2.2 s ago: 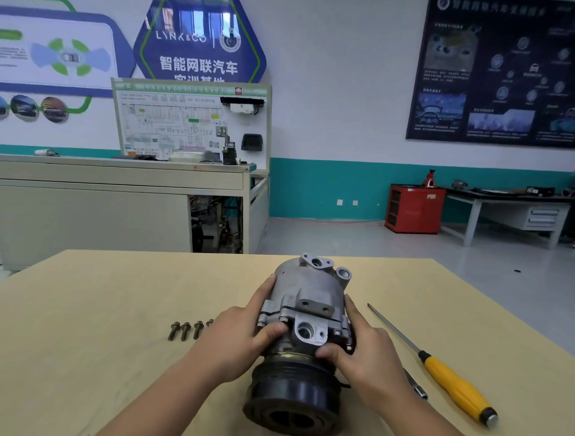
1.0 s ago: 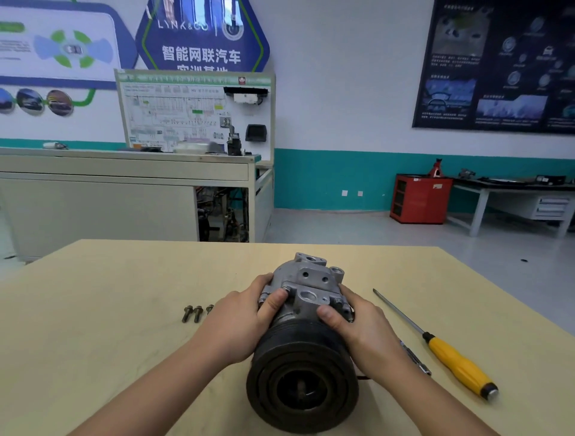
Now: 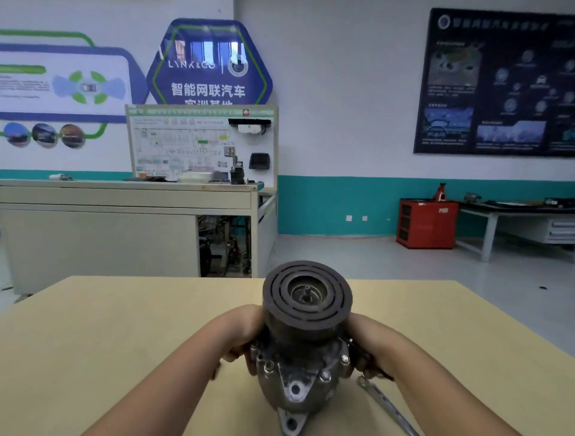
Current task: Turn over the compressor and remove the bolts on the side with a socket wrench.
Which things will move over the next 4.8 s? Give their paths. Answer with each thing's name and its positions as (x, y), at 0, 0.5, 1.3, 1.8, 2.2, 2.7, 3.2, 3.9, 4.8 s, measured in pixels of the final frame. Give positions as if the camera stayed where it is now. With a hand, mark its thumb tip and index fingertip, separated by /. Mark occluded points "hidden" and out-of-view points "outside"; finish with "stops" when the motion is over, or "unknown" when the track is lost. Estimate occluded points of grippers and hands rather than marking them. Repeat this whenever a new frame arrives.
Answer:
gray metal compressor with black pulley: (303, 343) (295, 336) (296, 364) (297, 366) (298, 363) (298, 361) (298, 360) (297, 364) (295, 360)
chrome L-shaped socket wrench: outside outside outside (423, 408) (404, 386) (387, 407) (376, 408) (366, 392) (325, 370)
left hand: (264, 313)/(258, 339) (260, 298)/(262, 339) (250, 329)/(248, 385) (259, 337)/(242, 308) (317, 412)/(254, 318) (318, 400)/(262, 321) (312, 394)/(264, 320) (293, 405)/(268, 332) (280, 396)/(273, 325)
right hand: (332, 315)/(339, 352) (325, 303)/(328, 346) (419, 332)/(421, 344) (428, 394)/(434, 405) (407, 366)/(401, 384) (383, 354)/(389, 373) (391, 358)/(404, 381) (370, 352)/(375, 365) (383, 319)/(367, 326)

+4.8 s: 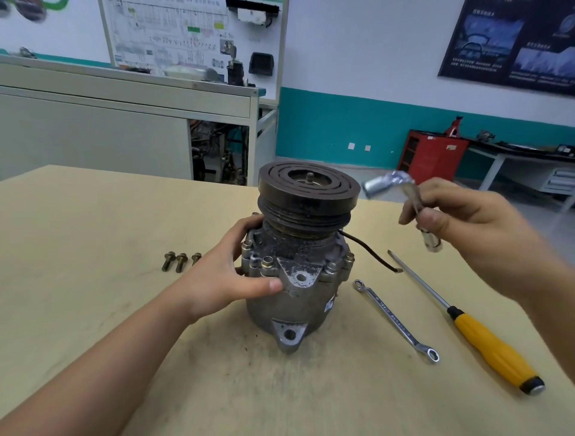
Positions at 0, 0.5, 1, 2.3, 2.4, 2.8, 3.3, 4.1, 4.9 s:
gray metal compressor with black pulley: (298, 254) (297, 253) (297, 255) (295, 259) (294, 260) (297, 256) (301, 262) stops
chrome L-shaped socket wrench: (416, 201) (361, 186) (356, 193) (337, 198) (341, 198) (354, 183) (356, 187) (351, 186) (355, 193)
left hand: (280, 285)/(275, 220) (281, 285)/(272, 216) (283, 286)/(273, 215) (375, 241)/(344, 198) (370, 226)/(347, 198) (376, 190)/(373, 181) (381, 183)/(364, 186) (377, 190)/(359, 193) (382, 184)/(352, 196)
right hand: (414, 213)/(393, 220) (336, 194)/(342, 188) (332, 199)/(340, 192) (290, 68)/(324, 132) (301, 97)/(334, 138) (348, 97)/(334, 116) (342, 140)/(359, 138) (337, 151)/(342, 145) (333, 154)/(352, 161)

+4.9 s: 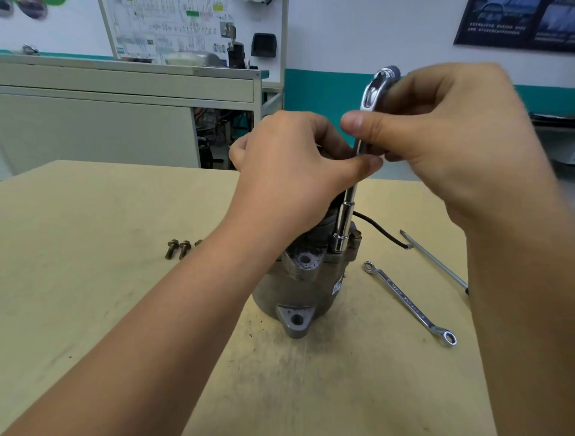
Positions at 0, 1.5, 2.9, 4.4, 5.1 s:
left hand: (389, 152)/(354, 167) (383, 160)/(363, 160) (358, 155)/(370, 152) (373, 151)/(368, 156) (374, 156)/(383, 147)
right hand: (331, 118)/(354, 127) (335, 141)/(348, 135) (351, 130)/(340, 133) (339, 125)/(347, 102) (335, 129)/(344, 124)

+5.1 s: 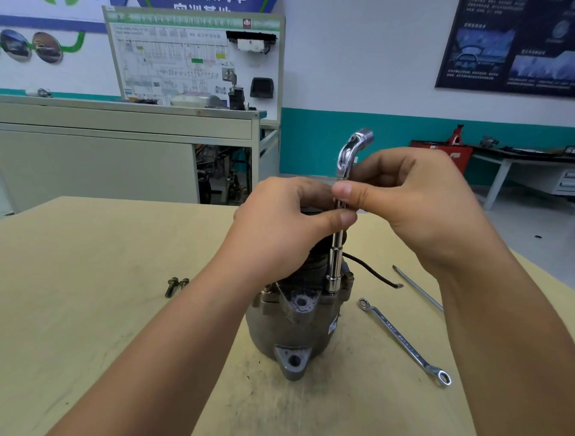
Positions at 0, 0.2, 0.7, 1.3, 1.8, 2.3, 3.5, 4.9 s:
left hand: (362, 209)/(369, 203) (348, 215)/(359, 208) (365, 212)/(358, 212) (352, 215)/(353, 214) (358, 217)/(356, 216) (383, 216)/(350, 212) (366, 220)/(353, 214) (356, 225)/(357, 211)
right hand: (327, 186)/(335, 183) (335, 184)/(331, 178) (329, 191)/(329, 184) (327, 192)/(332, 163) (330, 193)/(338, 169) (324, 198)/(330, 192) (320, 188)/(337, 170) (335, 192)/(322, 178)

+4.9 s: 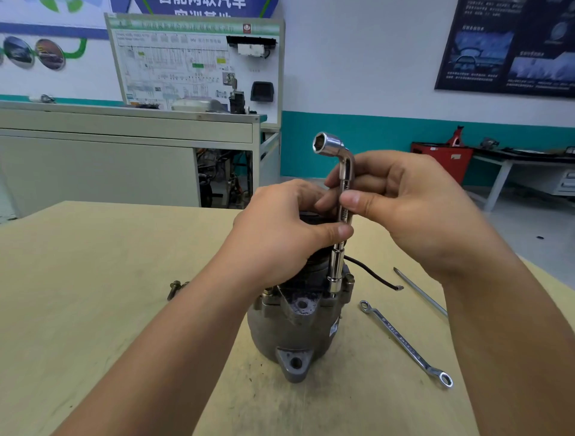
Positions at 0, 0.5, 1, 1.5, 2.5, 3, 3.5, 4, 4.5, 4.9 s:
left hand: (356, 228)/(356, 214) (377, 225)/(366, 215) (374, 214)/(359, 211) (358, 211)/(357, 207) (355, 220)/(363, 192) (371, 223)/(352, 190) (369, 215)/(362, 185) (366, 214)/(358, 175) (356, 220)/(360, 186) (359, 220)/(355, 187)
right hand: (335, 196)/(321, 182) (328, 199)/(329, 185) (330, 197)/(339, 180) (337, 192)/(325, 177) (334, 191)/(341, 167) (335, 197)/(343, 194) (327, 197)/(337, 197) (321, 199)/(325, 192) (328, 190)/(328, 188) (318, 198)/(331, 196)

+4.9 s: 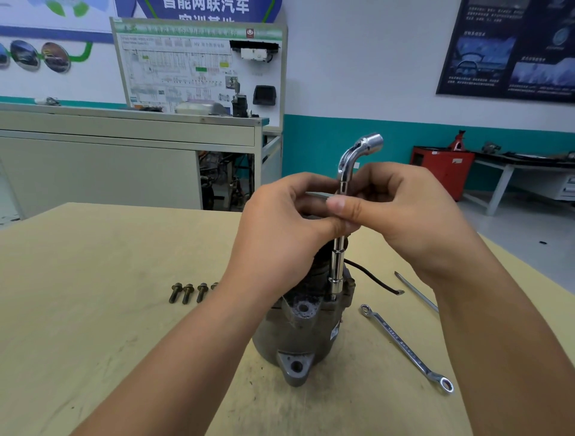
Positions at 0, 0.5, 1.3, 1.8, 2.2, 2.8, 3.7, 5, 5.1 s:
right hand: (319, 202)/(332, 201) (320, 199)/(325, 200) (323, 198)/(332, 198) (323, 200)/(328, 196) (329, 194)/(323, 193) (329, 195)/(325, 205) (332, 204)/(326, 185) (323, 204)/(331, 189) (326, 204)/(334, 184)

